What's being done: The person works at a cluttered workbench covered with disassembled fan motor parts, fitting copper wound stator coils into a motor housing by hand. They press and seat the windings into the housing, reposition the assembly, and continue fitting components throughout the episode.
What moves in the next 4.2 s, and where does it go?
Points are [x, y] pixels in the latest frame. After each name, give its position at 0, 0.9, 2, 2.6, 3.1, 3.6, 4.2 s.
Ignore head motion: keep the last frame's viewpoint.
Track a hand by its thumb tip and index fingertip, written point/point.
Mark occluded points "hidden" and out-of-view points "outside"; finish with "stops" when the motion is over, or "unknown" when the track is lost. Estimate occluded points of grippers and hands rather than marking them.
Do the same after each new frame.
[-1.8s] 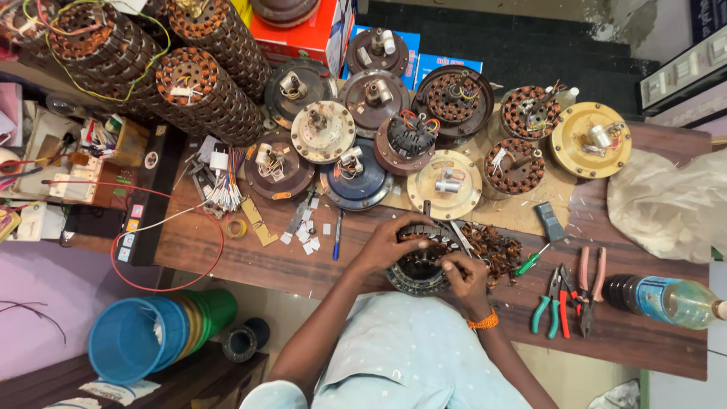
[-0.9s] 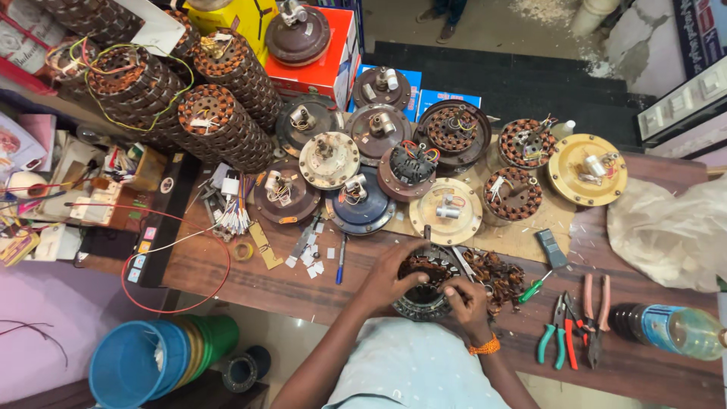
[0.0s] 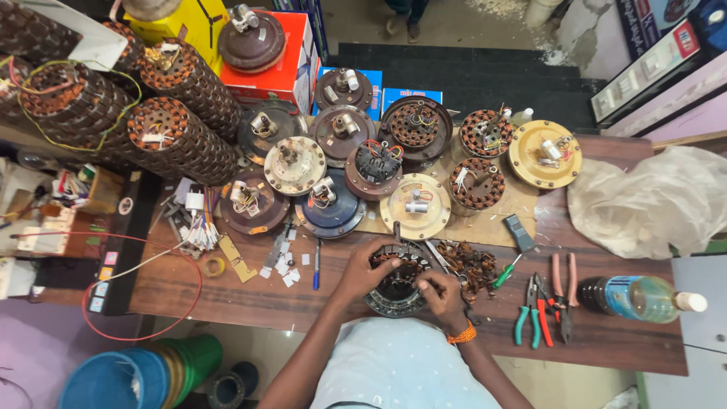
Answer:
copper-wound fan stator with shaft: [399, 266] [412, 234] [408, 232] [408, 212] [425, 197] [446, 182] [457, 189]
left hand: [398, 263]/[397, 244] [412, 235]/[406, 214] [411, 229]/[405, 211] [409, 212]/[403, 196] [429, 194]/[420, 179] [451, 178]/[443, 167] [455, 168]/[460, 169]
right hand: [420, 280]/[419, 283] [462, 232]/[454, 247] [452, 239]/[438, 247] [444, 213]/[443, 212] [437, 170]/[440, 172] [451, 156]/[456, 157] [470, 157]/[479, 158]

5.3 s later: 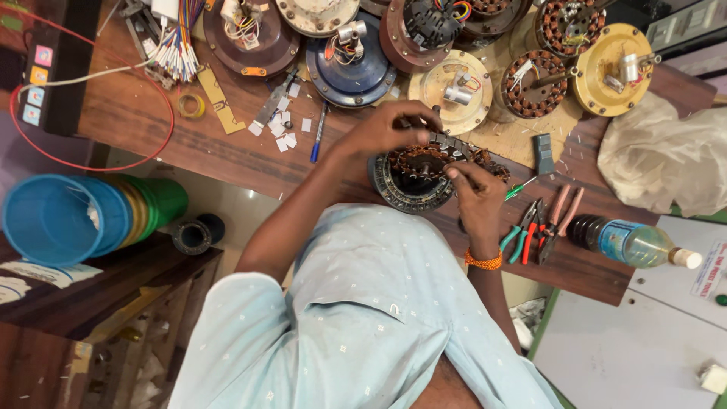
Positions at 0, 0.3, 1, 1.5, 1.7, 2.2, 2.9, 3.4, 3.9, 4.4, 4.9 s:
copper-wound fan stator with shaft: [428, 153] [428, 158] [413, 184] [412, 183] [415, 180] [424, 176] [416, 184] [412, 191] [421, 181] [412, 181] [415, 185]
left hand: [430, 142]/[436, 128] [437, 161]/[435, 139] [419, 162]/[419, 153] [417, 163]/[425, 160] [416, 158]/[424, 157] [423, 157]/[429, 157] [425, 189]/[426, 166] [416, 192]/[421, 170] [427, 186]/[428, 161] [424, 151]/[425, 129] [415, 164]/[421, 163]
right hand: [450, 170]/[449, 164] [466, 177]/[464, 171] [430, 153]/[431, 150] [433, 163]/[438, 163] [429, 177]/[428, 170] [428, 187]/[429, 182] [426, 205]/[423, 199] [448, 218]/[447, 212] [449, 146]/[453, 151] [428, 138]/[434, 137] [457, 185]/[456, 183]

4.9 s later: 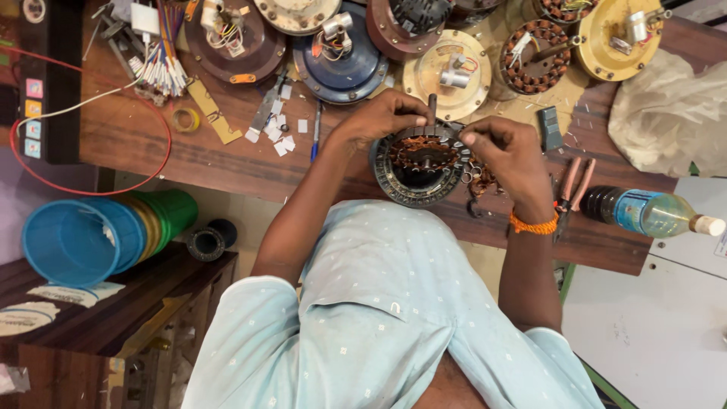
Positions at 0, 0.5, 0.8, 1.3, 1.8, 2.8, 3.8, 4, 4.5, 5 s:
copper-wound fan stator with shaft: [426, 147] [427, 142] [432, 138] [429, 135] [427, 132] [431, 132] [425, 134] stops
left hand: [424, 125]/[430, 124] [425, 124]/[431, 123] [426, 117]/[431, 120] [425, 83]/[430, 82] [81, 311]/[69, 329] [435, 134]/[424, 79] [434, 136]/[427, 86] [434, 134]/[432, 93] [427, 129]/[426, 106] [432, 132]/[437, 106]
right hand: [466, 137]/[465, 136] [434, 161]/[436, 158] [448, 159]/[450, 158] [459, 151]/[456, 155] [458, 154]/[452, 162] [464, 152]/[455, 164] [433, 169]/[438, 169] [433, 170]/[438, 168] [446, 153]/[449, 153] [453, 148]/[448, 147]

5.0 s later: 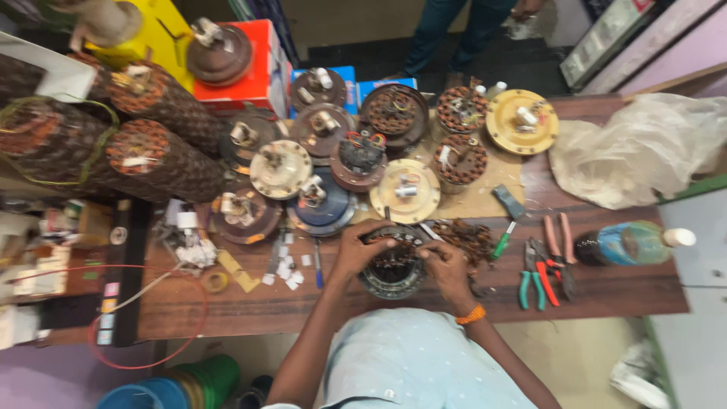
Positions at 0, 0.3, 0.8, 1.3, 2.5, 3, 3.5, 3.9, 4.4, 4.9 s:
copper-wound fan stator with shaft: [392, 245] [390, 247] [390, 247] [390, 247] [397, 237] [396, 235] [394, 233] stops
left hand: [395, 244]/[393, 224] [372, 264]/[378, 223] [132, 258]/[141, 203] [185, 294]/[192, 248] [400, 229]/[396, 212] [399, 226]/[395, 209] stops
right hand: [422, 251]/[420, 251] [423, 251]/[423, 250] [421, 253]/[418, 252] [423, 250]/[418, 253] [422, 245]/[420, 256] [429, 231]/[418, 245] [438, 227]/[430, 242] [428, 237]/[416, 250] [419, 236]/[412, 235] [430, 218]/[425, 217]

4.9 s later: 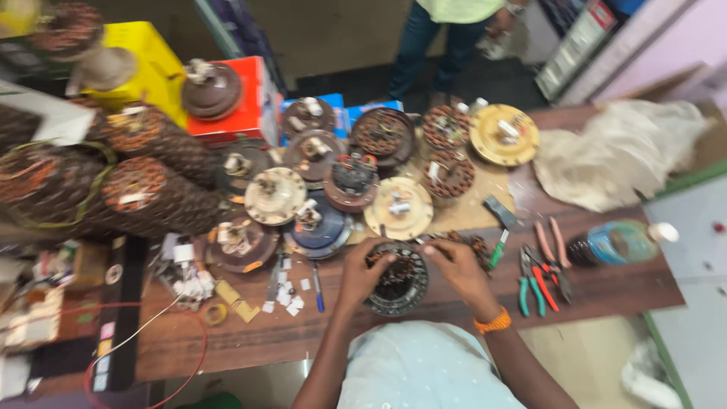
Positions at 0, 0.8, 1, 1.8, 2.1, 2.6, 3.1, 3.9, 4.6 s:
copper-wound fan stator with shaft: [393, 264] [393, 258] [393, 259] [397, 260] [400, 263] [404, 255] stops
left hand: [394, 258]/[389, 243] [395, 251]/[390, 235] [394, 253]/[389, 239] [396, 252]/[391, 238] [396, 256]/[386, 240] [406, 252]/[393, 233] [401, 229]/[399, 215] [398, 238]/[403, 235] [388, 234]/[396, 233]
right hand: [426, 252]/[420, 251] [416, 261]/[415, 256] [419, 265]/[416, 261] [418, 251]/[416, 248] [420, 247]/[418, 243] [411, 231]/[414, 229] [401, 225]/[406, 222] [405, 247]/[408, 242] [405, 254]/[404, 250]

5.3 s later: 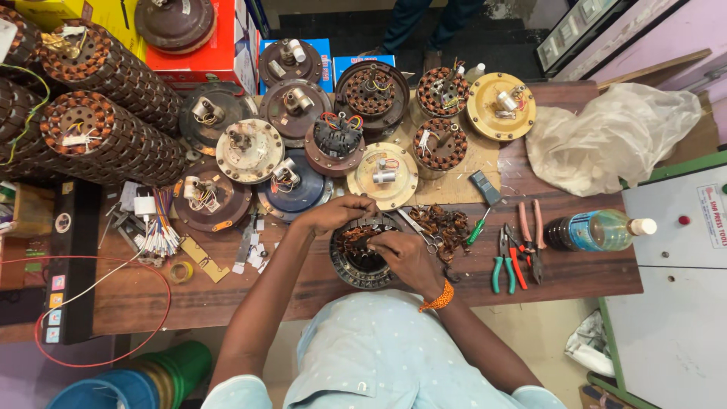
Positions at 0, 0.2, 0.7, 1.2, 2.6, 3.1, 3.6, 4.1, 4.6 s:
left hand: [369, 218]/[364, 222] [370, 219]/[362, 222] [370, 226]/[367, 205] [365, 234]/[361, 217] [372, 206]/[379, 198] [360, 217]/[367, 216] [365, 224]/[367, 219] [379, 228]/[371, 211] [379, 225]/[367, 211]
right hand: [373, 247]/[373, 242] [372, 250]/[372, 245] [384, 243]/[384, 239] [408, 245]/[407, 240] [369, 191]/[375, 185] [363, 228]/[370, 220] [377, 243]/[380, 240] [403, 225]/[404, 221] [381, 201]/[381, 197]

